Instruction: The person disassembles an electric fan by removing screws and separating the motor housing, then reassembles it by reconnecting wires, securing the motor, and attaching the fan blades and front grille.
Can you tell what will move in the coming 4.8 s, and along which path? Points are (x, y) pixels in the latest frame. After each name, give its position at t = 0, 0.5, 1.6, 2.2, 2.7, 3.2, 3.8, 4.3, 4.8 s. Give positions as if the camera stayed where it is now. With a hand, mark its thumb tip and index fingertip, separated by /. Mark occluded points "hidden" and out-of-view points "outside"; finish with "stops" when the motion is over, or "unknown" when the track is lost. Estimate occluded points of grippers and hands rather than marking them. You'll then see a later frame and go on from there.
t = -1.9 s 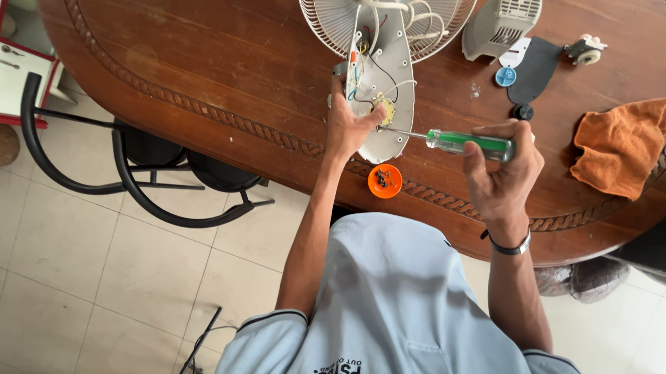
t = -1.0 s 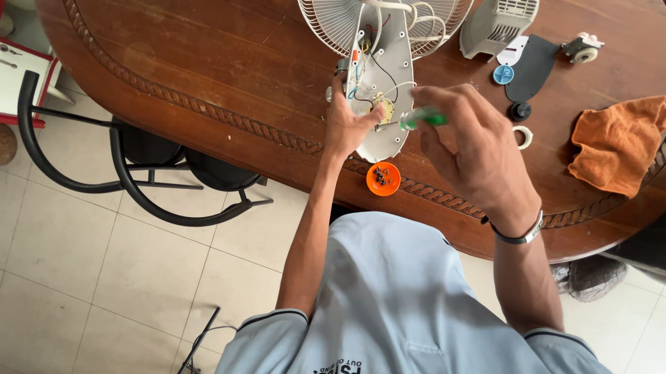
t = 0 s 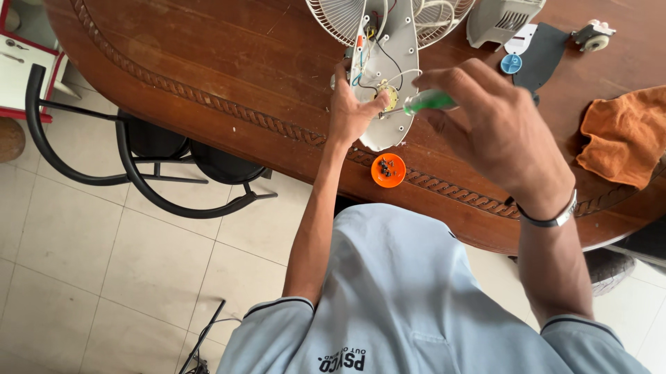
green-handled screwdriver: (423, 102) (418, 102) (414, 100) (412, 98) (454, 107) (486, 164) (434, 171) (446, 181) (446, 181)
fan base with motor: (385, 73) (383, 76) (381, 71) (381, 62) (380, 63) (382, 68) (361, 92) (373, 101) (377, 107)
left hand: (391, 93)/(357, 58) (391, 96)/(355, 58) (388, 93)/(352, 57) (387, 90)/(356, 54) (387, 91)/(356, 52) (385, 94)/(360, 58) (369, 107)/(337, 77) (376, 108)/(342, 79) (380, 110)/(345, 75)
right hand: (422, 115)/(428, 84) (423, 109)/(430, 77) (402, 114)/(422, 87) (392, 114)/(417, 86) (444, 98)/(491, 78) (494, 169)/(491, 168) (438, 180)/(445, 164) (410, 180)/(405, 173) (395, 180)/(396, 170)

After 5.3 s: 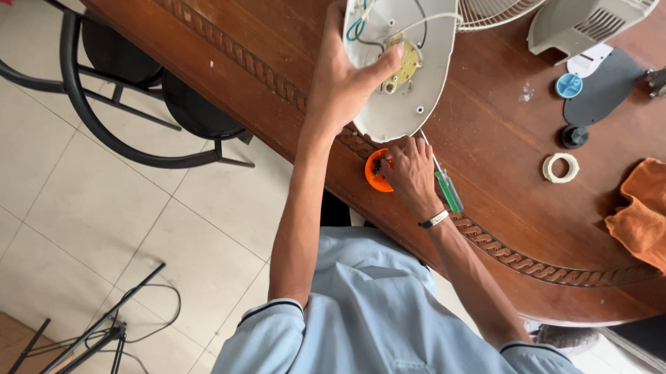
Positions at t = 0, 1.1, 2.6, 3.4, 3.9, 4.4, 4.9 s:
fan base with motor: (399, 44) (395, 17) (396, 26) (392, 39) (383, 32) (378, 11) (385, 9)
small screw: hidden hidden hidden (460, 119) (403, 36) (370, 29) (367, 40)
left hand: (402, 55)/outside (395, 57)/(363, 13) (394, 68)/(368, 18) (395, 82)/(364, 35) (377, 73)/(348, 24) (368, 55)/(353, 9) (367, 59)/(359, 8)
right hand: (384, 162)/(389, 152) (422, 159)/(422, 150) (388, 164)/(387, 150) (463, 128)/(472, 117) (408, 46)/(415, 30) (375, 39)/(383, 17) (372, 50)/(378, 34)

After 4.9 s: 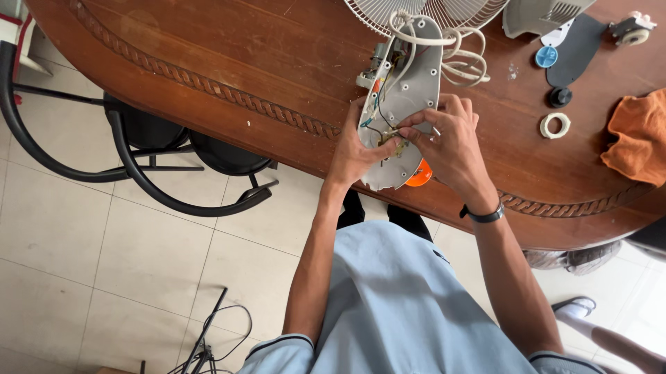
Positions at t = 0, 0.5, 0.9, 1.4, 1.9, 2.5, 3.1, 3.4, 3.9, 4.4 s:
green-handled screwdriver: (459, 180) (459, 180) (459, 180) (459, 180) (459, 180) (459, 180) (459, 180) (459, 180) (480, 168) (516, 157)
fan base with motor: (403, 99) (399, 97) (401, 93) (401, 89) (396, 99) (406, 98) (412, 93) stops
left hand: (399, 141)/(380, 99) (398, 138)/(377, 101) (396, 138)/(376, 94) (397, 139)/(375, 93) (396, 139)/(376, 97) (403, 138)/(382, 93) (411, 130)/(373, 87) (411, 125)/(404, 109) (413, 131)/(408, 114) (415, 133)/(409, 114)
right hand: (403, 135)/(404, 123) (416, 123)/(418, 121) (398, 125)/(399, 118) (392, 125)/(400, 121) (398, 118)/(413, 102) (407, 126)/(404, 120) (425, 115)/(429, 107) (460, 174)/(481, 170) (497, 185)/(499, 179) (569, 167)/(567, 163)

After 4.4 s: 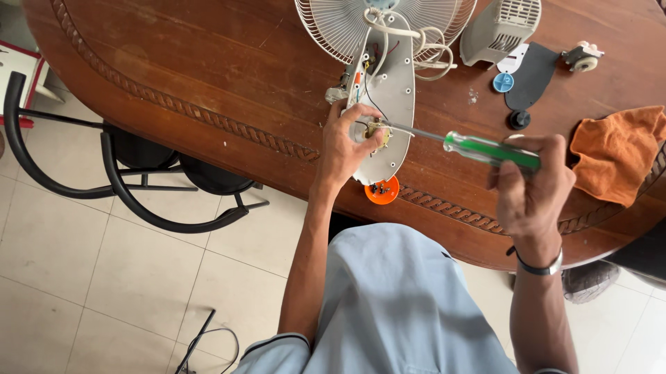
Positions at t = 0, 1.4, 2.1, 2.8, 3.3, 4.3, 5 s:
green-handled screwdriver: (468, 145) (465, 132) (486, 176) (531, 198) (490, 183) (495, 155) (453, 196)
fan base with motor: (382, 96) (383, 99) (385, 98) (391, 94) (388, 96) (395, 92) (386, 99)
right hand: (519, 155)/(518, 151) (431, 124)/(464, 108) (431, 129)/(452, 109) (448, 130)/(482, 99) (436, 136)/(474, 111) (521, 100)/(538, 110) (445, 204)/(462, 200)

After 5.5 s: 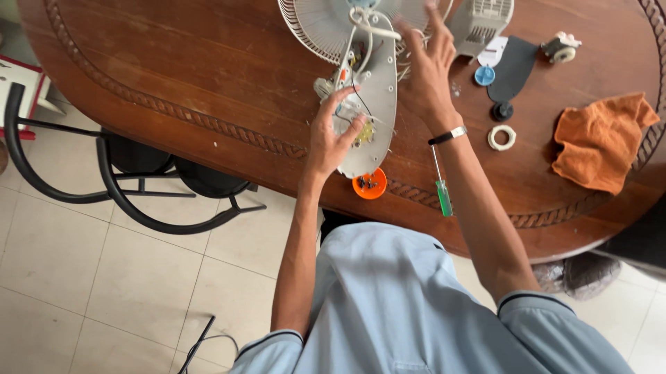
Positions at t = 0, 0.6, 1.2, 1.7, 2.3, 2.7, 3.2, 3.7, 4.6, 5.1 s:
fan base with motor: (366, 93) (361, 93) (382, 111) (410, 114) (456, 128) (456, 149) (436, 151) (420, 148) stops
bundled white power cord: (404, 50) (405, 17) (417, 44) (469, 113) stops
left hand: (366, 118)/(356, 88) (361, 119)/(354, 93) (369, 131)/(373, 103) (410, 140)/(395, 95) (347, 119)/(329, 116) (353, 118)/(364, 143) (333, 138)/(339, 141) (323, 138)/(311, 143) (390, 142)/(370, 124) (423, 166)/(403, 144)
right hand: (399, 66)/(406, 19) outside (410, 41)/(406, 43) (458, 111)/(435, 104) (444, 146)/(486, 126) (461, 180)/(486, 151) (449, 181)/(453, 153) (438, 168)/(432, 159) (496, 124)/(512, 114) (501, 85)/(525, 61)

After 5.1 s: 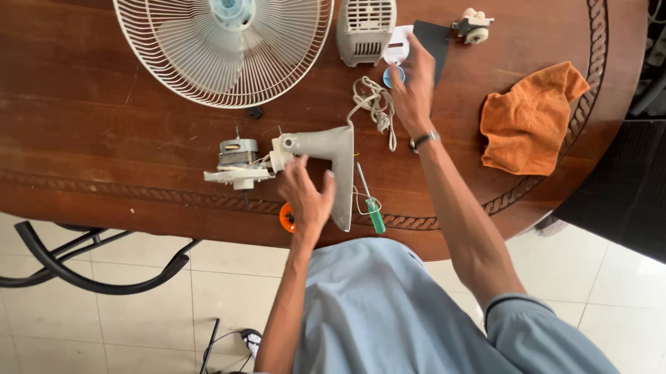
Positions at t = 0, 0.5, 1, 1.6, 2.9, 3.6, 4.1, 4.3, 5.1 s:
fan base with motor: (327, 148) (322, 148) (323, 146) (323, 146) (295, 139) (294, 134) (292, 132) (288, 129) (283, 130)
vented motor cover: (366, 29) (366, 29) (366, 29) (354, 43) (295, 42) stops
translucent blue fan blade: (231, 9) (231, 9) (231, 9) (231, 9) (231, 9) (231, 9) (231, 9) outside outside
left hand: (331, 177)/(303, 158) (348, 189)/(323, 161) (351, 189)/(324, 161) (356, 185)/(323, 159) (193, 154)/(205, 160) (186, 124)/(200, 136) (185, 125)/(202, 136) (183, 125)/(198, 133) (184, 130)/(187, 118)
right hand: (393, 68)/(411, 35) (410, 133)/(425, 112) (384, 80)/(413, 44) (346, 59)/(362, 11) (236, 152)/(246, 146) (244, 86)/(266, 82) (210, 56)/(225, 59) (204, 51)/(208, 54) outside

